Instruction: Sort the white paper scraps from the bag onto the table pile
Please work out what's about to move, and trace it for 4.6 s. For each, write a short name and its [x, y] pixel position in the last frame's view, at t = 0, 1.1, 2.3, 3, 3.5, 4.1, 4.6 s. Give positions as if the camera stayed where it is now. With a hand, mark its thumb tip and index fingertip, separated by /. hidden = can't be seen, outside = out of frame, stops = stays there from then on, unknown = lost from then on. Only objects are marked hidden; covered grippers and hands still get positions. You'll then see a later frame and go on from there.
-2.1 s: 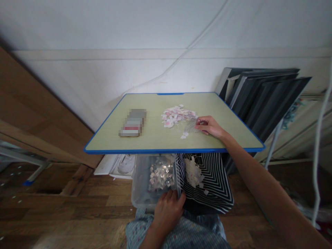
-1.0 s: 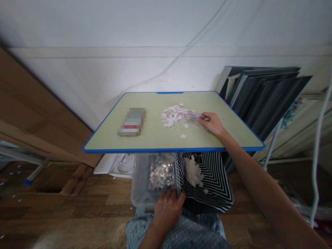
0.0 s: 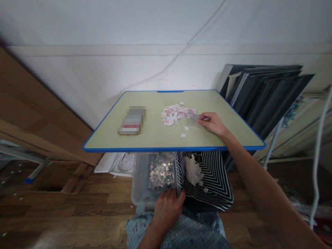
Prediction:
clear plastic protractor: [196, 120] [200, 118] [200, 123] [202, 123] [202, 126] [199, 123] [198, 122]
right hand: [197, 121]/[201, 123] [201, 120]/[205, 122] [201, 125]/[205, 126] [203, 125]/[207, 127] [204, 125]/[208, 127] [200, 124]/[203, 126] [199, 124]/[203, 125]

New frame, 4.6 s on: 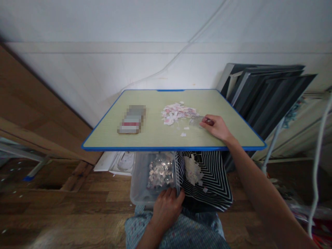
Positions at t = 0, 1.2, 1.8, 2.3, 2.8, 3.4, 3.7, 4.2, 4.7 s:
clear plastic protractor: [198, 122] [195, 132] [201, 118] [198, 128] [201, 134] [200, 137] [201, 139] [202, 137] [194, 116]
small white paper scrap: [183, 134] [187, 139] [188, 138] [188, 138] [190, 145] [190, 146] [191, 147] hidden hidden
small white paper scrap: [186, 128] [186, 128] [186, 128] [186, 128] [193, 142] [193, 145] [195, 146] hidden hidden
right hand: [200, 123]/[203, 125] [196, 132]/[202, 133] [202, 121]/[205, 122] [200, 128]/[205, 131] [201, 133]/[206, 134] [200, 136]/[205, 138] [201, 139]/[202, 141] [201, 136]/[204, 138] [196, 119]/[199, 121]

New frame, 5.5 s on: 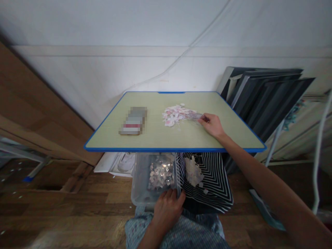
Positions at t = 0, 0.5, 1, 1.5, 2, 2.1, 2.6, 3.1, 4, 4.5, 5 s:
clear plastic protractor: [196, 118] [192, 119] [192, 116] [189, 119] [188, 122] [188, 121] [187, 123] [187, 124] [194, 122] [203, 132] [205, 139]
right hand: [199, 120]/[202, 123] [194, 121]/[197, 123] [192, 119]/[196, 121] [191, 121]/[197, 123] [191, 123]/[197, 126] [190, 122]/[196, 124] [191, 124]/[196, 126] [189, 123]/[194, 126] [196, 123]/[202, 126] [203, 132]/[210, 133] [204, 139]/[210, 139]

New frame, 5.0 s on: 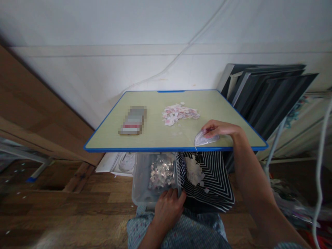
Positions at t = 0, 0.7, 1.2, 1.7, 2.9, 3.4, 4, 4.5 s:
clear plastic protractor: [205, 138] [195, 120] [187, 119] [186, 119] [182, 123] [177, 122] stops
right hand: [204, 138]/[210, 138] [197, 121]/[203, 124] [189, 119]/[195, 121] [187, 119]/[194, 121] [182, 122]/[189, 124] [178, 123]/[184, 123] [175, 122]/[182, 123] [174, 122]/[181, 123]

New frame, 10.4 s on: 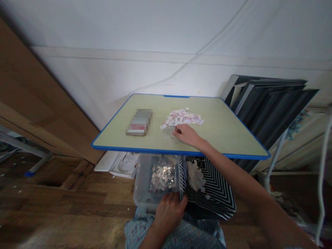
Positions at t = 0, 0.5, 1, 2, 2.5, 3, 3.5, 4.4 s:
clear plastic protractor: [172, 132] [166, 136] [163, 140] [161, 144] [162, 144] [162, 138] [191, 104] [189, 119]
right hand: [174, 133]/[179, 135] [167, 136]/[173, 136] [164, 140]/[171, 140] [163, 143]/[171, 143] [162, 144]/[171, 144] [162, 139]/[171, 140] [192, 106]/[197, 110] [189, 121]/[193, 123]

